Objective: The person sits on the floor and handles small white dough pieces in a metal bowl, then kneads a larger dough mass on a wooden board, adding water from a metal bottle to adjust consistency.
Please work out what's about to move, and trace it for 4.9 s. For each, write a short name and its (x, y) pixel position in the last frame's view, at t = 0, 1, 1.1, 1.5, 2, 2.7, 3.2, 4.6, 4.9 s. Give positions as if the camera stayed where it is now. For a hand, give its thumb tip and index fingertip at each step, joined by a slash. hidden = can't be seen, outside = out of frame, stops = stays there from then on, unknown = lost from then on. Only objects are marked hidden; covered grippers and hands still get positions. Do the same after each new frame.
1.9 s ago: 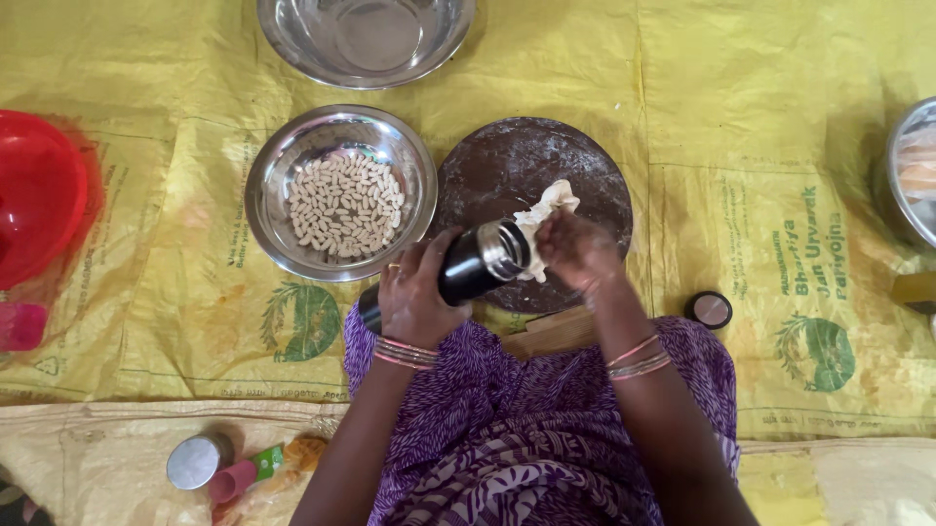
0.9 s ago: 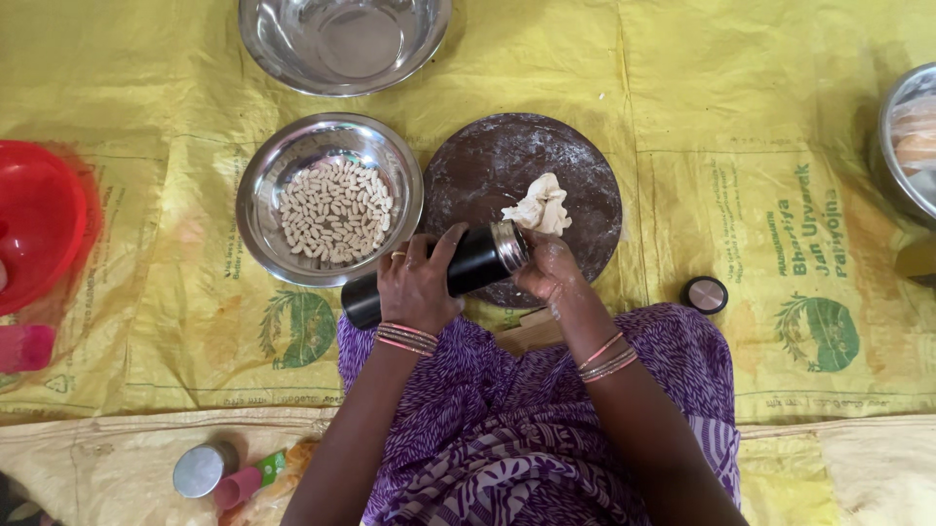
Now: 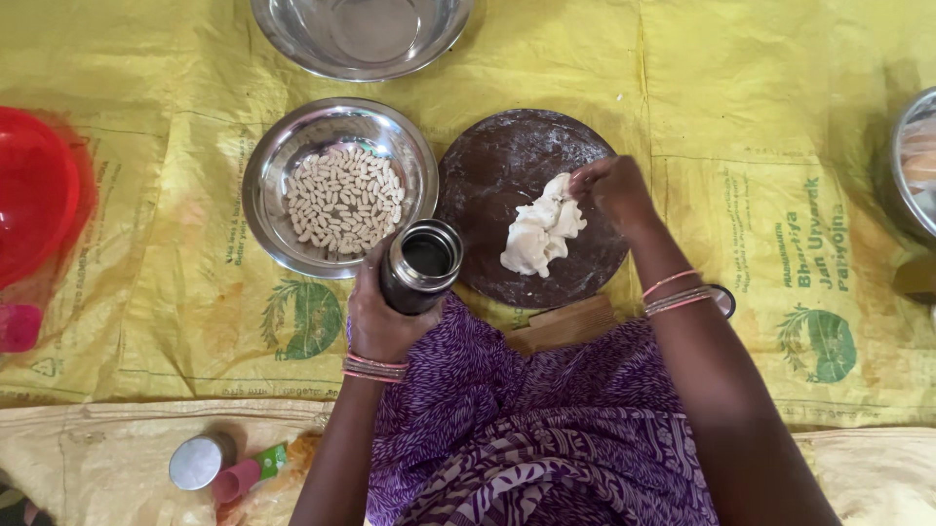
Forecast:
black metal water bottle: (418, 269) (399, 277) (401, 277) (395, 277) (402, 280) (400, 284) (402, 290) (386, 293) (390, 297)
large white dough lump: (543, 228) (532, 206) (531, 209) (536, 199) (553, 202) (519, 231) (526, 202) (540, 213) (534, 240)
left hand: (442, 298)/(389, 238) (432, 299)/(372, 238) (430, 297)/(375, 240) (423, 294)/(364, 237) (427, 300)/(367, 243) (427, 304)/(373, 247) (433, 309)/(378, 250) (425, 306)/(358, 259) (425, 312)/(357, 261)
right hand: (591, 187)/(575, 182) (512, 234)/(508, 199) (516, 229)/(509, 200) (540, 208)/(551, 180) (556, 220)/(588, 196) (535, 260)/(521, 194) (504, 225)/(495, 173) (559, 257)/(549, 232) (553, 278)/(546, 271)

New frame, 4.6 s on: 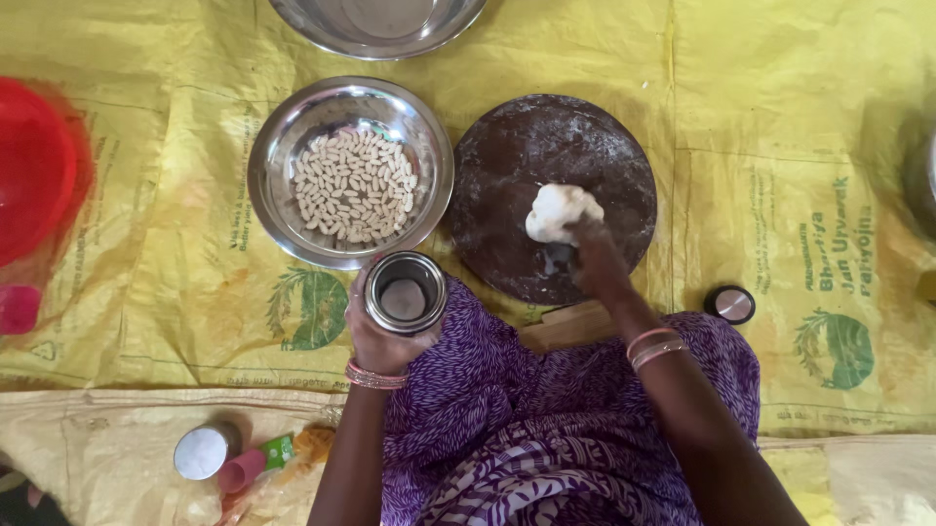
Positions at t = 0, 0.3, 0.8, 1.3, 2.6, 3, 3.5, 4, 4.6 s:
large white dough lump: (563, 213) (555, 239) (539, 230) (541, 189) (562, 220) (540, 221) (531, 179) (537, 211) (573, 207)
left hand: (442, 308)/(376, 260) (442, 314)/(374, 262) (450, 323)/(381, 255) (442, 316)/(387, 259) (445, 320)/(384, 261) (452, 326)/(392, 255) (394, 300)/(389, 270) (443, 324)/(384, 256) (445, 308)/(385, 257)
right hand: (576, 254)/(567, 228) (569, 275)/(561, 266) (533, 246)/(515, 195) (549, 189)/(545, 169) (547, 275)/(533, 252) (550, 240)/(517, 195) (517, 192)/(494, 156) (518, 204)/(516, 202) (577, 248)/(550, 210)

